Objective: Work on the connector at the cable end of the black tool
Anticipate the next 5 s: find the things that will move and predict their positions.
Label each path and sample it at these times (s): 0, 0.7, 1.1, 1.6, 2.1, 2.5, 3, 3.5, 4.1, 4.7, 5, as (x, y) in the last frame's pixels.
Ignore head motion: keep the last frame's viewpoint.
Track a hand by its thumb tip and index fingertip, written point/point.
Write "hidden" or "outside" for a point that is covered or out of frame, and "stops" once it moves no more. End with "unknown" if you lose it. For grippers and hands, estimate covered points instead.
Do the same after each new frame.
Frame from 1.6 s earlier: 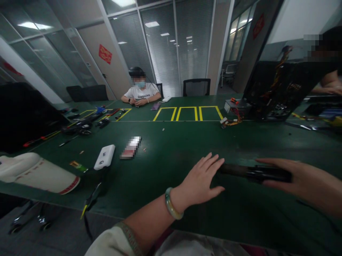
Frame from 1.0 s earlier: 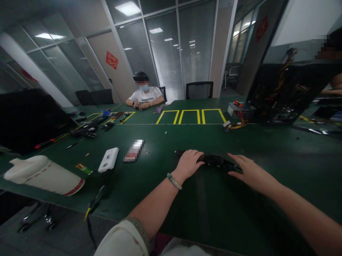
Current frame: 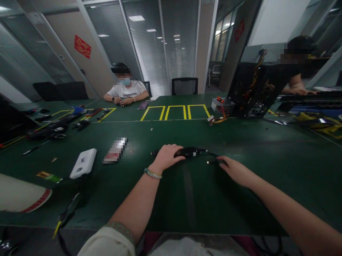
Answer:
left hand: (185, 157)/(183, 149) (184, 148)/(186, 146) (188, 149)/(187, 144) (195, 156)/(192, 147) (192, 159)/(193, 149) (188, 152)/(189, 146) (188, 155)/(190, 146) (189, 157)/(192, 148) (194, 158)/(198, 149) (201, 158)/(201, 154) (201, 158)/(202, 155)
right hand: (221, 165)/(217, 159) (205, 147)/(207, 150) (207, 160)/(207, 160) (205, 161)/(206, 161) (205, 162)/(205, 164) (206, 160)/(205, 161) (207, 157)/(207, 157) (205, 160)/(205, 161) (205, 156)/(205, 157) (210, 153)/(210, 155) (209, 158)/(210, 159)

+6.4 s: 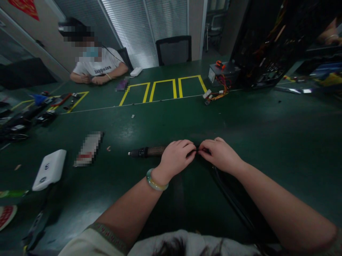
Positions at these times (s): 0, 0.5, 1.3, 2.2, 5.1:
left hand: (195, 153)/(196, 150) (194, 153)/(196, 149) (195, 151)/(194, 149) (193, 155)/(194, 152) (189, 154)/(189, 142)

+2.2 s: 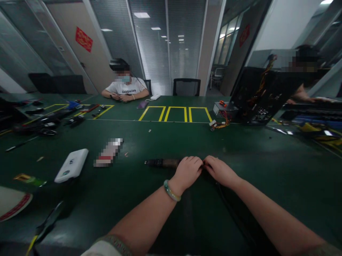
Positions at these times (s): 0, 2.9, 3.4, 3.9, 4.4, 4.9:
black cylindrical tool with cable: (174, 164) hidden (199, 176) (191, 172) (190, 168) (170, 161)
left hand: (201, 169)/(202, 166) (197, 168)/(198, 158) (211, 201)/(220, 173) (212, 198)/(217, 180) (212, 191)/(217, 175) (193, 170)/(193, 159)

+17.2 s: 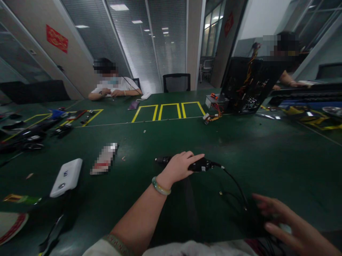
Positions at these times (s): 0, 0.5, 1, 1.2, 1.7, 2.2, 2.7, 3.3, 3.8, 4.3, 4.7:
black cylindrical tool with cable: (183, 163) (184, 165) (166, 156) (170, 157) (169, 157) stops
left hand: (196, 170)/(203, 155) (199, 175)/(204, 159) (181, 163)/(184, 148) (191, 162)/(194, 153) (191, 160)/(193, 155) stops

